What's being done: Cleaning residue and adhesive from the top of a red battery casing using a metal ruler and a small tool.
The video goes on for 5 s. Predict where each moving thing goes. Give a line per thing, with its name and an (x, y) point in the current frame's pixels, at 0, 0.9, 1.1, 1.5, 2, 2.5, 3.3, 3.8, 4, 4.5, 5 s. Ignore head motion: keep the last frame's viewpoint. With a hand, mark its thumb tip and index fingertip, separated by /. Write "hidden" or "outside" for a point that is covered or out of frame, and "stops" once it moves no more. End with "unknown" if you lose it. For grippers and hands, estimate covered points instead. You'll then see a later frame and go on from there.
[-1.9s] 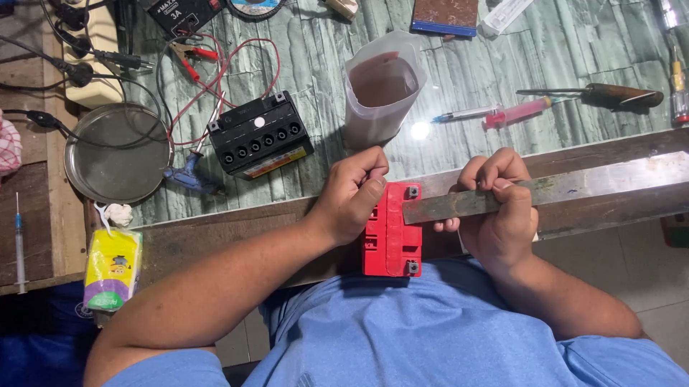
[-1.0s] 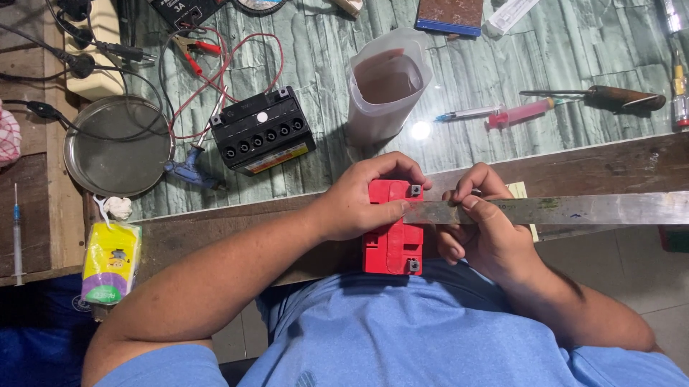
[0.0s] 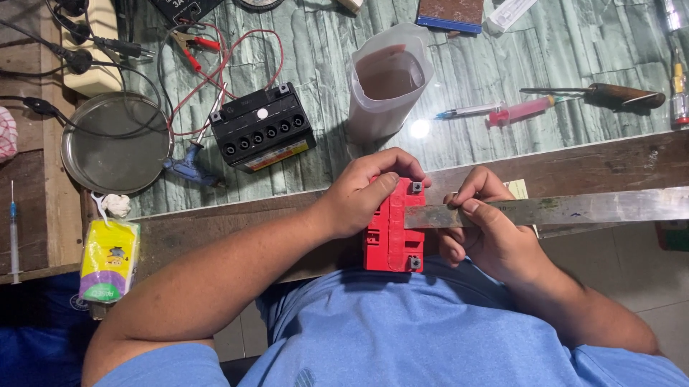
metal ruler: (554, 210) (556, 200) (555, 195) (552, 183) (552, 179) (549, 179) (550, 181) (518, 186) (513, 187) (540, 191) (511, 194)
left hand: (398, 178)/(422, 174) (413, 229)/(421, 174) (416, 224)/(423, 176) (417, 218)/(422, 176) (416, 214)/(422, 176) (418, 212)/(423, 175) (399, 183)/(421, 173) (387, 178)/(421, 173) stops
right hand: (465, 208)/(459, 204) (462, 194)/(461, 190) (460, 189)/(459, 187) (458, 181)/(457, 179) (458, 177)/(458, 175) (463, 174)/(463, 172) (463, 174)/(461, 171) (454, 179)/(454, 175) (452, 181)/(451, 176) (462, 179)/(462, 176) (455, 182)/(453, 177)

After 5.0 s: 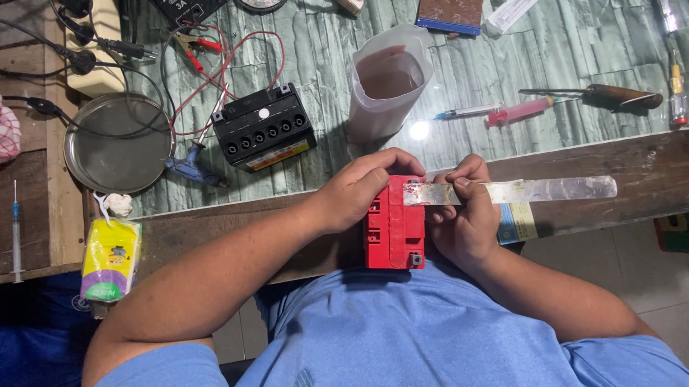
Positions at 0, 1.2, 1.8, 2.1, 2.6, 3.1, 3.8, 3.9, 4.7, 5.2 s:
metal ruler: (510, 192) (550, 198) (520, 196) (539, 190) (541, 209) (518, 208) (530, 228) (530, 229) (536, 226) (538, 234)
right hand: (455, 181)/(453, 176) (464, 183)/(465, 177) (454, 187)/(454, 181) (458, 184)/(458, 178) (459, 198)/(457, 194) (456, 199)/(455, 194) (458, 215)/(456, 212) (457, 215)/(455, 212) (446, 216)/(444, 234) (448, 222)/(440, 236)

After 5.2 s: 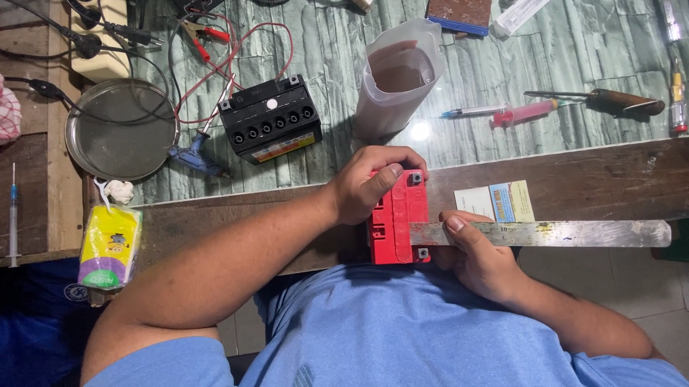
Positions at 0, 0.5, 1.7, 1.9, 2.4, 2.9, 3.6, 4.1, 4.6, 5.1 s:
metal ruler: (540, 233) (544, 245) (555, 254) (557, 258) (536, 252) (523, 249) (538, 255) (526, 253) (550, 261) (539, 235)
right hand: (451, 220)/(443, 234) (453, 230)/(445, 253) (450, 238)/(435, 254) (453, 235)/(462, 280) (444, 235)/(438, 241) (437, 233)/(427, 229) (453, 236)/(443, 252) (449, 238)/(440, 239) (452, 241)/(440, 239) (454, 232)/(447, 244)

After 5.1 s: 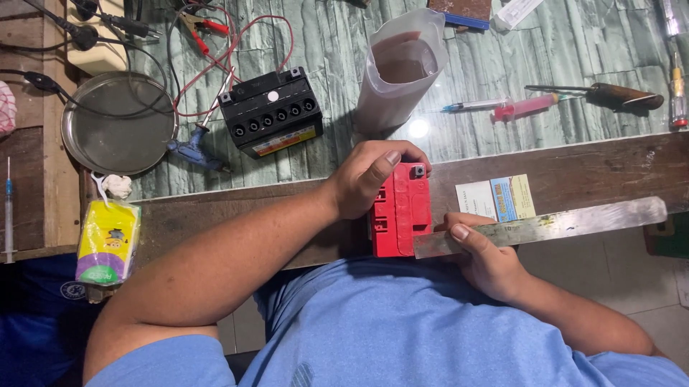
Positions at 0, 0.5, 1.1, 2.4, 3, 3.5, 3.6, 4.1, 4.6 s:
metal ruler: (540, 228) (562, 133) (525, 189) (552, 160) (560, 151) (552, 157) (552, 156) (555, 149) (555, 138)
right hand: (456, 227)/(449, 238) (530, 219)/(527, 174) (525, 216)/(505, 168) (515, 184)/(488, 140) (524, 159)/(534, 154) (483, 180)/(518, 166) (483, 180)/(518, 164) (478, 182)/(523, 161) (465, 181)/(517, 153)

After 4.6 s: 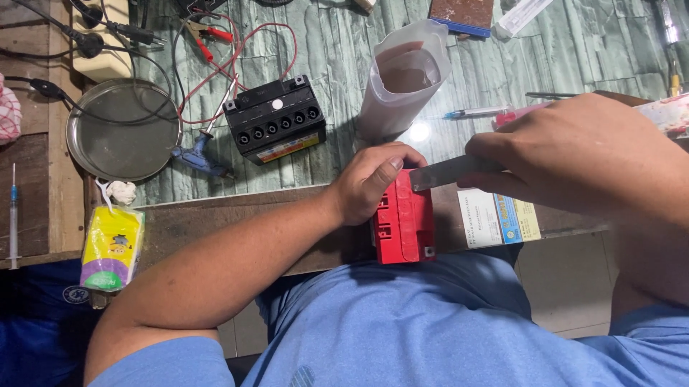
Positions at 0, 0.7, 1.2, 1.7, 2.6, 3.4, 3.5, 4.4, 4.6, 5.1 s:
metal ruler: (558, 145) (522, 160) (526, 159) (510, 171) (492, 185) (478, 191) (477, 191) (478, 192) (512, 195) (505, 200)
right hand: (468, 187)/(520, 160) (465, 190)/(475, 169) (464, 188)/(482, 175) (464, 197)/(463, 173) (444, 201)/(465, 189) (441, 174)/(446, 191) (441, 173)/(444, 193) (443, 174)/(440, 189) (449, 184)/(453, 186) (446, 190)/(447, 195)

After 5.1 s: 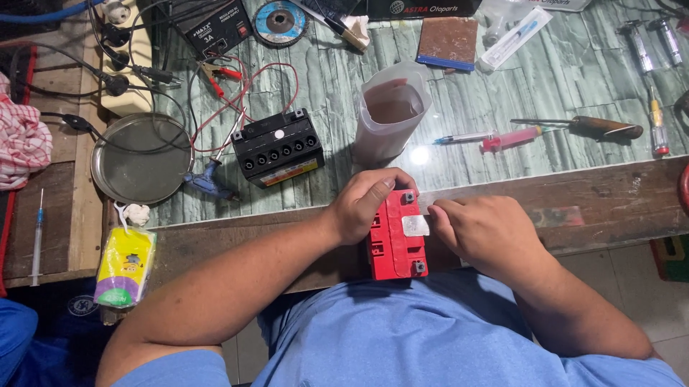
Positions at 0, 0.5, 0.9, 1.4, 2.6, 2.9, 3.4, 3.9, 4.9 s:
metal ruler: (493, 220) (489, 222) (513, 225) (518, 227) (516, 244) (520, 250) (509, 258) (494, 260) (502, 260)
left hand: (391, 178)/(417, 193) (392, 178)/(416, 193) (392, 181)/(416, 195) (393, 181)/(412, 200) (394, 181)/(410, 202) (400, 189)/(422, 201) (397, 187)/(414, 207) (393, 184)/(420, 199) (393, 184)/(420, 200)
right hand: (437, 212)/(440, 217) (436, 215)/(439, 219) (444, 221)/(450, 219) (438, 225)/(467, 236) (441, 240)/(468, 250) (443, 247)/(472, 258) (440, 253)/(457, 260) (442, 255)/(442, 255) (440, 254)/(453, 266)

